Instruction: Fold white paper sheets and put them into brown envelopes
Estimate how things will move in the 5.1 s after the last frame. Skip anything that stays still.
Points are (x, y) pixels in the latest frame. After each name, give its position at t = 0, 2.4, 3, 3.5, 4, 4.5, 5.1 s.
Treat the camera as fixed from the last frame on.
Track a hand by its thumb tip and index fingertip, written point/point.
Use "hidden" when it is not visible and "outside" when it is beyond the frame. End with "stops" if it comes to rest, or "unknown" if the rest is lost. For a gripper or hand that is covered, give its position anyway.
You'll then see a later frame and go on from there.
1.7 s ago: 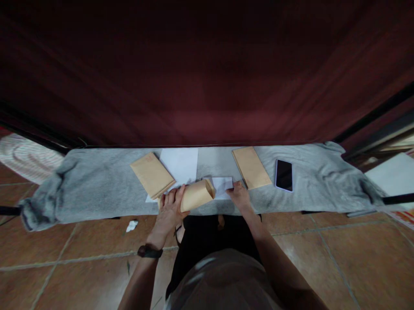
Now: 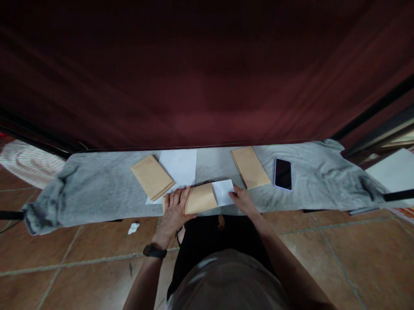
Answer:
brown envelope: (193, 201) (213, 178) (216, 176) (216, 176) (215, 175) stops
left hand: (193, 212)/(189, 188) (226, 200)/(221, 196) (225, 199)/(217, 191) (218, 198)/(213, 189) (213, 197)/(205, 187) (212, 198)/(204, 188) (220, 168)/(219, 159)
right hand: (230, 193)/(229, 196) (227, 188)/(227, 188) (226, 191)/(228, 189) (228, 189)/(230, 191) (228, 191)/(230, 190) (224, 195)/(218, 188) (223, 196)/(217, 188)

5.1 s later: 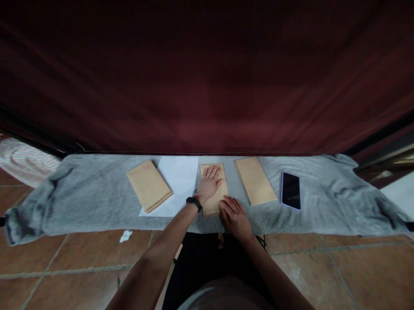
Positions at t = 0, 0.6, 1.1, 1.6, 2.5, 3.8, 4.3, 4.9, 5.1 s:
left hand: (222, 180)/(222, 169) (222, 186)/(226, 176) (222, 206)/(226, 196) (213, 222)/(219, 211) (212, 223)/(218, 215) (213, 216)/(218, 212) (213, 214)/(218, 207) (208, 211)/(211, 209) (208, 210)/(211, 206)
right hand: (224, 212)/(219, 203) (223, 212)/(219, 203) (228, 212)/(220, 204) (227, 213)/(220, 207) (207, 177)/(203, 170) (227, 214)/(221, 210) (226, 214)/(220, 208) (221, 223)/(216, 210) (221, 223)/(218, 209)

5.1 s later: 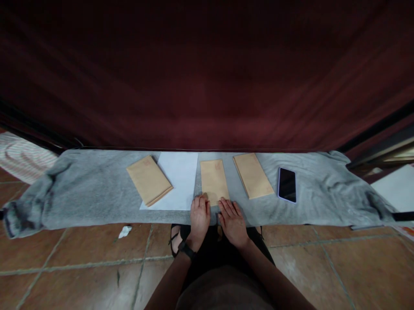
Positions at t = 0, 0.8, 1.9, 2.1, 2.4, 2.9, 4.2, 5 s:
left hand: (208, 203)/(210, 199) (217, 214)/(219, 200) (219, 194)/(221, 185) (222, 221)/(222, 204) (220, 219)/(220, 203) (220, 220)/(218, 203) (217, 218)/(221, 201) (223, 175)/(222, 165)

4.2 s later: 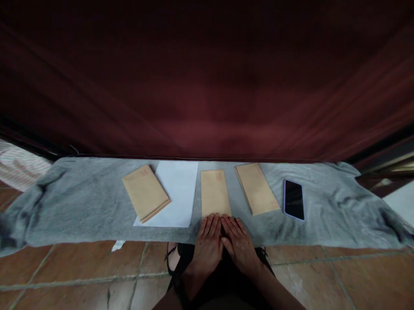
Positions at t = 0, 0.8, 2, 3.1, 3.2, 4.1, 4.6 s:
left hand: (218, 237)/(223, 218) (225, 187)/(224, 177) (209, 217)/(201, 205) (214, 214)/(213, 206) (213, 215)/(211, 206) (228, 183)/(229, 173) (231, 200)/(233, 188)
right hand: (224, 239)/(221, 222) (221, 236)/(218, 221) (223, 236)/(218, 223) (232, 227)/(226, 221) (230, 232)/(225, 219) stops

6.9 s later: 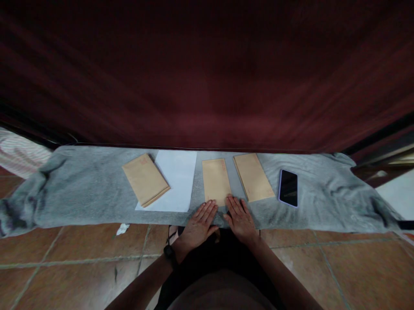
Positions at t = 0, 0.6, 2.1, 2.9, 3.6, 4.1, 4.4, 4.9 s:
left hand: (217, 226)/(218, 207) (218, 226)/(218, 207) (221, 225)/(219, 207) (217, 224)/(220, 207) (211, 214)/(215, 204) (212, 210)/(220, 200) (211, 209)/(218, 203) (205, 208)/(214, 202)
right hand: (226, 215)/(225, 199) (220, 188)/(220, 176) (223, 219)/(220, 204) (220, 222)/(219, 207) (230, 210)/(226, 200) (224, 208)/(222, 197) (225, 205)/(218, 198) (232, 206)/(223, 199)

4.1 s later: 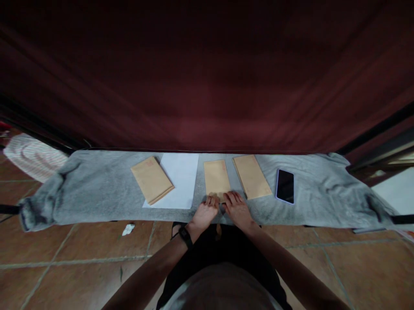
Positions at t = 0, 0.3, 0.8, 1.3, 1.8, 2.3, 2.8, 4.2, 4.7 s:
brown envelope: (217, 179) (216, 179) (216, 180) (218, 182) (219, 184) (238, 176) (253, 175) (249, 173) (249, 172)
left hand: (213, 207)/(220, 198) (212, 205)/(218, 201) (207, 205)/(214, 199) (209, 209)/(216, 200) (212, 205)/(208, 202) (237, 200)/(234, 197) (250, 196)/(250, 193) unknown
right hand: (224, 205)/(222, 195) (225, 203)/(218, 196) (231, 203)/(223, 197) (231, 200)/(225, 205) (230, 204)/(231, 208) (250, 196)/(251, 200) unknown

